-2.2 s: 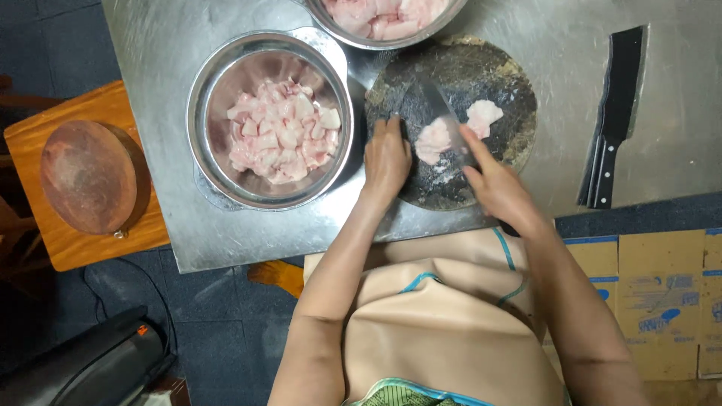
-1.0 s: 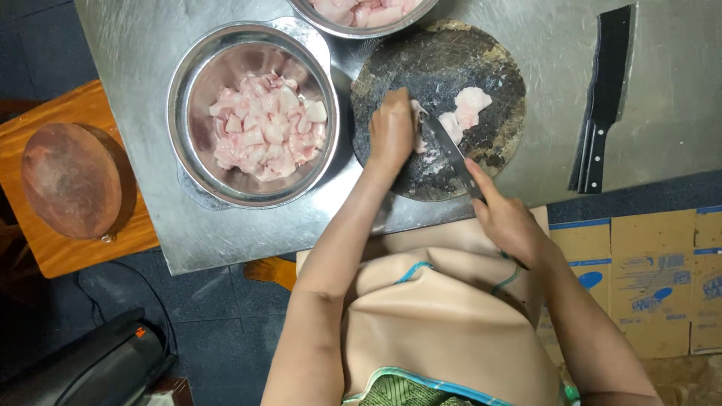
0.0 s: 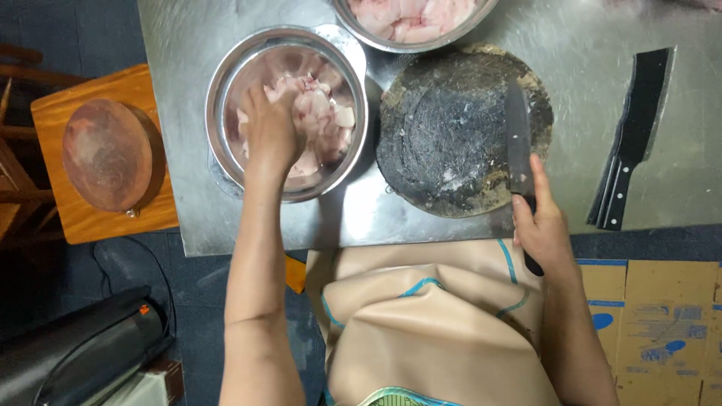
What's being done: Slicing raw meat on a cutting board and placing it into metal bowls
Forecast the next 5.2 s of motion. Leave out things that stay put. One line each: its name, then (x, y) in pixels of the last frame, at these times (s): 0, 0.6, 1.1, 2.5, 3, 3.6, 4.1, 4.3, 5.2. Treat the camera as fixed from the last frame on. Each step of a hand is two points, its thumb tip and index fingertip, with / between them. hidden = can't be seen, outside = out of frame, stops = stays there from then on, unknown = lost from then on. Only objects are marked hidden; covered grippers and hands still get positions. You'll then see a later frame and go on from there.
kitchen knife with black handle: (521, 171) (513, 169) (533, 171) (484, 157) (488, 192) (457, 142) (495, 198) (498, 204) (437, 166)
thin piece of raw pink meat: hidden outside (504, 20) (453, 129) (470, 134) (465, 134) (465, 151) (459, 144) (460, 142)
left hand: (289, 127)/(306, 80) (395, 11)/(395, 20) (485, 43)/(482, 10) (462, 137)/(459, 130) (442, 152)/(440, 141) (435, 154)/(437, 146) (418, 149)/(417, 142) (411, 150)/(411, 142) (408, 153)/(404, 138)
right hand: (520, 202)/(536, 156) (510, 199)/(526, 159) (525, 200)/(545, 156) (491, 192)/(492, 144) (499, 235)/(499, 192) (474, 179)/(466, 136) (515, 249)/(507, 211) (518, 258)/(512, 218) (452, 197)/(444, 155)

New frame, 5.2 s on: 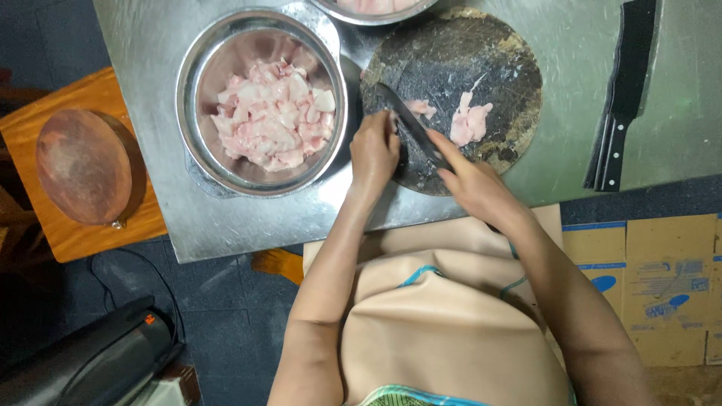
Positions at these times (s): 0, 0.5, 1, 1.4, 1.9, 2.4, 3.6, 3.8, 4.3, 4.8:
kitchen knife with black handle: (426, 144) (509, 175) (482, 150) (487, 151) (484, 146) (512, 157) (530, 158) (534, 161) (476, 164) (413, 113)
thin piece of raw pink meat: (449, 117) (481, 113) (250, 97) hidden hidden hidden hidden hidden hidden hidden
long strip of raw fatty meat: hidden hidden hidden hidden hidden (446, 44) (462, 73) (467, 67) (444, 93) (439, 94)
left hand: (396, 134)/(390, 119) (493, 143)/(492, 115) (279, 69)/(272, 57) outside outside (456, 11)/outside (469, 98)/(442, 80) (466, 84)/(460, 69) (407, 127)/(405, 118) (413, 128)/(413, 125)
right hand: (445, 176)/(433, 132) (504, 196)/(515, 149) (482, 179)/(489, 133) (488, 185)/(496, 142) (485, 178)/(494, 135) (509, 186)/(525, 138) (527, 191)/(544, 144) (532, 193)/(549, 149) (489, 210)/(487, 168) (435, 156)/(421, 116)

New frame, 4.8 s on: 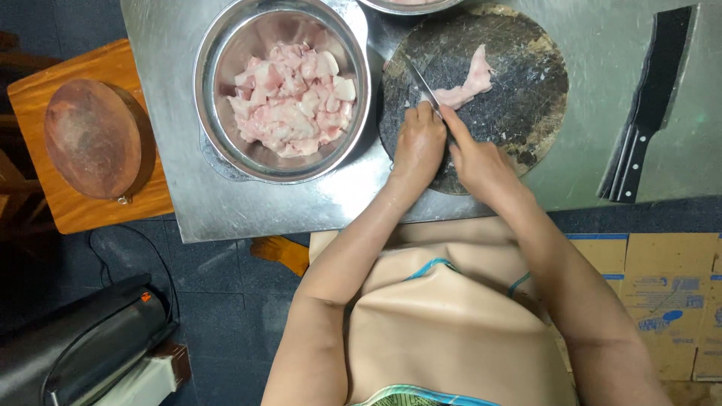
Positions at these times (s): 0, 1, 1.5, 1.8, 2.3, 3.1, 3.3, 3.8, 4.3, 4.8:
kitchen knife with black handle: (435, 107) (497, 168) (472, 127) (444, 94) (500, 177) (482, 155) (474, 157) (473, 148) (453, 152) (490, 159)
long strip of raw fatty meat: (463, 90) (463, 91) (466, 83) (461, 80) (464, 98) (470, 100) (466, 104) (454, 109) stops
left hand: (433, 122)/(433, 120) (437, 116)/(437, 87) (447, 104)/(443, 97) (436, 102)/(434, 99) (443, 105)/(424, 94) (438, 133)/(449, 88) (431, 138)/(438, 94) (412, 155)/(406, 111) (390, 174)/(379, 132) (398, 163)/(370, 127)
right hand: (455, 152)/(444, 111) (506, 213)/(508, 164) (480, 160)/(475, 112) (463, 135)/(452, 91) (513, 218)/(507, 169) (490, 193)/(489, 145) (482, 195)/(482, 148) (483, 189)/(477, 144) (473, 198)/(463, 155) (499, 200)/(499, 151)

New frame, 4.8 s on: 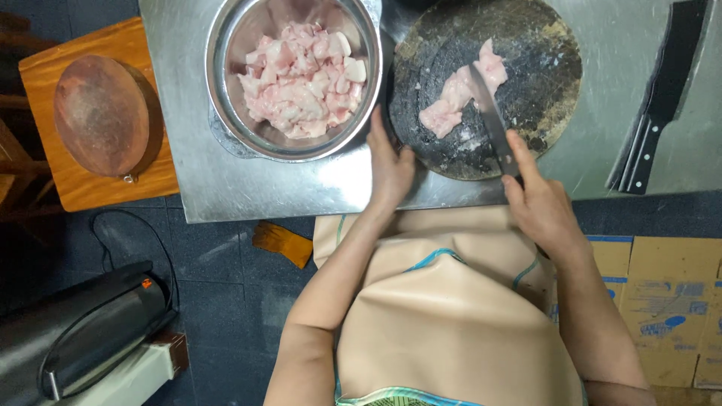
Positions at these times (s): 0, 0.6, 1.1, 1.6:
kitchen knife with black handle: (500, 141) (517, 97) (480, 117) (556, 196)
long strip of raw fatty meat: (463, 88) (479, 80) (448, 83) (311, 69)
left hand: (405, 147)/(378, 108) (448, 136)/(449, 80) (446, 86)/(444, 58) (384, 94)/(380, 65)
right hand: (507, 182)/(508, 132) (526, 142)/(527, 91) (495, 168)/(497, 114) (558, 223)/(563, 174)

